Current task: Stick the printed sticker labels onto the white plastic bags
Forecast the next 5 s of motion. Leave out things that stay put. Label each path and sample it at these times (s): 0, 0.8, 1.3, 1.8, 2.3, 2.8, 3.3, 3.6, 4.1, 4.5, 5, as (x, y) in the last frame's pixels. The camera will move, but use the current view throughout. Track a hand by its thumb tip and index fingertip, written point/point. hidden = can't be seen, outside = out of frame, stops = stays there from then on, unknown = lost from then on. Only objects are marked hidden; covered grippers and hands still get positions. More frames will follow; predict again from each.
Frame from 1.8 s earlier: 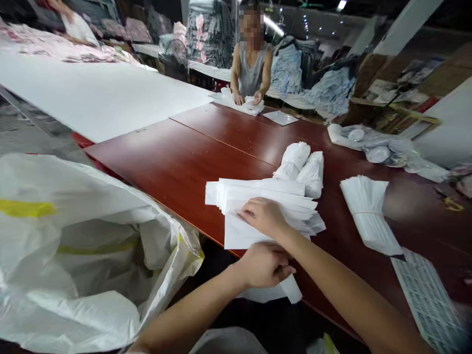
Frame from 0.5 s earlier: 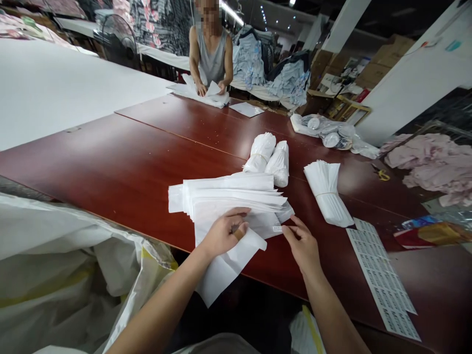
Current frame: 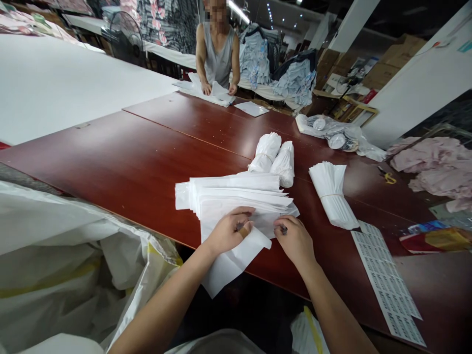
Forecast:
white sticker backing strip: (261, 238) (274, 277) (232, 225) hidden hidden hidden hidden hidden hidden hidden hidden
strip of printed sticker labels: hidden hidden hidden hidden hidden (407, 331) (438, 308) (247, 249) (250, 240) (244, 244) (235, 249)
left hand: (252, 222)/(250, 234) (266, 251)/(268, 256) (220, 208)/(221, 207) (126, 227)/(120, 217) (266, 223)/(268, 213) (265, 227)/(266, 220) (266, 227)/(268, 221) (276, 222)/(266, 233) (270, 238)/(262, 242) (273, 237)/(267, 238) (272, 225)/(262, 234)
right hand: (280, 229)/(275, 228) (223, 210)/(224, 209) (267, 225)/(263, 219) (268, 221)/(266, 207) (325, 256)/(319, 234) (404, 347)/(396, 331) (394, 279)/(387, 274) (255, 245)/(250, 241) (294, 228)/(290, 220) (279, 229)/(282, 219) (273, 232)/(271, 225)

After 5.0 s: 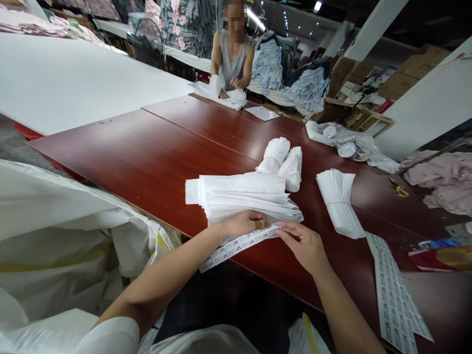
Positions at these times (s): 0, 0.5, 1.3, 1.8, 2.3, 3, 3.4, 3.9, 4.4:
strip of printed sticker labels: (240, 246) (247, 229) (247, 233) (270, 267) (243, 239) (267, 267) (276, 281) (276, 260) (275, 258)
left hand: (277, 225)/(267, 233) (265, 206)/(261, 217) (263, 217)/(259, 225) (273, 266)/(271, 259) (275, 218)/(271, 224) (268, 233)/(265, 230) (262, 228)/(262, 225) (267, 218)/(270, 206) (268, 218)/(270, 210)
right hand: (277, 233)/(276, 226) (300, 226)/(301, 227) (287, 230)/(278, 226) (222, 220)/(220, 211) (282, 225)/(280, 218) (271, 225)/(269, 219) (268, 227)/(265, 224) (313, 218)/(311, 219) (299, 217)/(297, 212)

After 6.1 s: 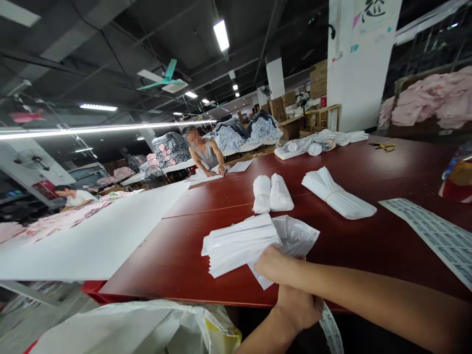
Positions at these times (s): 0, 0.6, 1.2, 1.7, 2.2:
stack of white plastic bags: hidden (253, 237) (249, 236) (244, 236) (236, 159)
strip of printed sticker labels: (331, 329) (319, 296) (373, 275) (349, 234) (349, 234)
left hand: (321, 294)/(316, 261) (304, 266)/(305, 261) (268, 241)/(266, 227) (257, 221)/(251, 226) unknown

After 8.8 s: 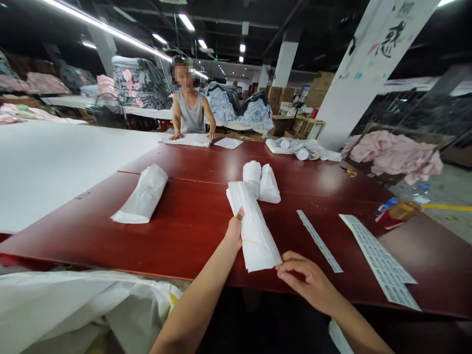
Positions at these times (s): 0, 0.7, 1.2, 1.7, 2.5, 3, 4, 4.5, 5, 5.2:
bundle of white plastic bags: (248, 225) (253, 236) (267, 234) (261, 239) (258, 247) (256, 250) (256, 247) (257, 246) (253, 251) (245, 244)
yellow rubber band: (258, 246) (310, 228) (336, 219) stops
right hand: (282, 279)/(279, 286) (319, 223)/(315, 215) (308, 222)/(302, 214) (294, 214)/(286, 207) (297, 221)/(291, 227) (289, 224)/(285, 225) (289, 225)/(287, 225) (294, 229)/(291, 229) (294, 227)/(287, 232) (301, 216)/(294, 220)

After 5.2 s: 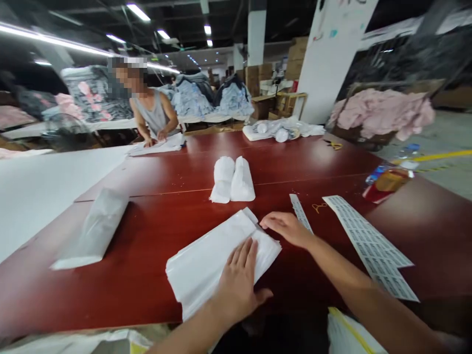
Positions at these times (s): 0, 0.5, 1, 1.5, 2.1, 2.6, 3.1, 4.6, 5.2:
bundle of white plastic bags: (220, 264) (220, 264) (220, 264) (220, 264) (220, 264) (220, 264) (220, 264) (196, 260) (201, 256)
strip of printed sticker labels: (299, 211) (299, 211) (298, 226) (234, 279) (217, 294) (223, 300) hidden (224, 282) (214, 318)
left hand: (260, 277)/(253, 236) (242, 276)/(253, 244) (249, 274)/(243, 242) (218, 261)/(233, 265) (223, 261)/(225, 260) (229, 258)/(233, 259) (246, 274)/(247, 275) (220, 275)/(225, 276) (219, 266)/(226, 272)
right hand: (267, 219)/(263, 223) (290, 216)/(297, 217) (286, 222)/(291, 221) (234, 281)/(238, 251) (232, 255)/(228, 257) (239, 258)/(236, 249) (262, 234)/(264, 233) (195, 243)/(193, 238) (235, 276)/(234, 276)

